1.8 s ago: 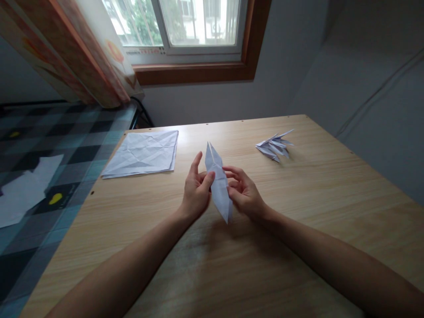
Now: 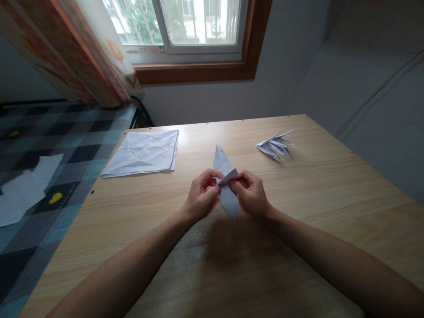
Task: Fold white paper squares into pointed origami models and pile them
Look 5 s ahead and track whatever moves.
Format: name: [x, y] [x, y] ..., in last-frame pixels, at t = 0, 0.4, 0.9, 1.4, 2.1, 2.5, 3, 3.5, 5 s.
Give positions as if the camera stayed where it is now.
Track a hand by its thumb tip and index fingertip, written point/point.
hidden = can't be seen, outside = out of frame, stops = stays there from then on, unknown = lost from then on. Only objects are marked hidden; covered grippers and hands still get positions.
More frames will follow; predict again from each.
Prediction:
white folded origami paper: [226, 182] [225, 181] [226, 183] [222, 180] [226, 182] [226, 177] [227, 172] [220, 181] [224, 171]
left hand: [222, 188]/[223, 181] [225, 181]/[211, 182] [225, 179]/[221, 179] [219, 174]/[219, 180] [218, 180]/[224, 179] [222, 183]/[225, 174] [228, 184]/[220, 167] [221, 175]/[218, 183] [231, 183]/[224, 178]
right hand: [228, 181]/[231, 183] [227, 181]/[230, 174] [224, 185]/[231, 184] [231, 182]/[227, 174] [233, 176]/[228, 176] [229, 182]/[228, 173] [228, 178]/[230, 174] [220, 192]/[227, 192] [223, 191]/[231, 183]

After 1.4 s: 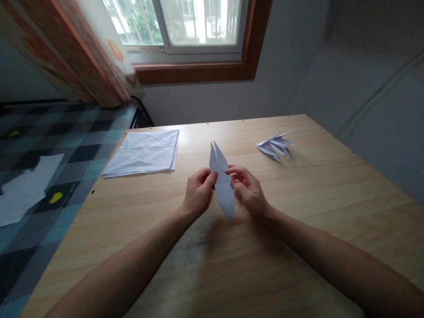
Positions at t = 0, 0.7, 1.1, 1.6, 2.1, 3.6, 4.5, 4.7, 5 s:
white folded origami paper: [222, 180] [226, 181] [226, 176] [227, 171] [220, 181] [224, 171] [222, 174] [220, 181] [220, 186]
left hand: [218, 174]/[219, 179] [218, 180]/[224, 179] [222, 183]/[225, 174] [228, 184]/[220, 167] [221, 175]/[218, 182] [230, 183]/[224, 178] [227, 181]/[226, 183] [223, 177]/[220, 180] [221, 175]/[217, 182]
right hand: [231, 181]/[227, 174] [233, 176]/[228, 176] [229, 182]/[228, 172] [228, 178]/[229, 173] [220, 191]/[227, 192] [223, 191]/[231, 183] [225, 185]/[231, 178] [221, 189]/[227, 186] [222, 188]/[227, 188]

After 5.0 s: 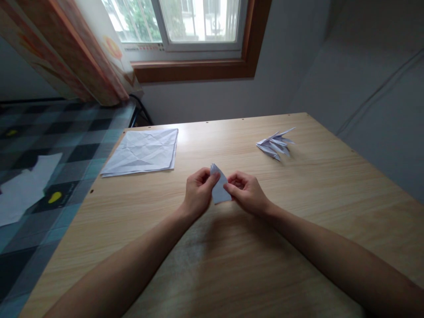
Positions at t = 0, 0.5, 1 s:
left hand: [221, 174]/[216, 181] [228, 177]/[223, 178] [229, 179]/[229, 179]
right hand: [222, 187]/[227, 187] [233, 175]/[232, 175] [233, 181]/[236, 166]

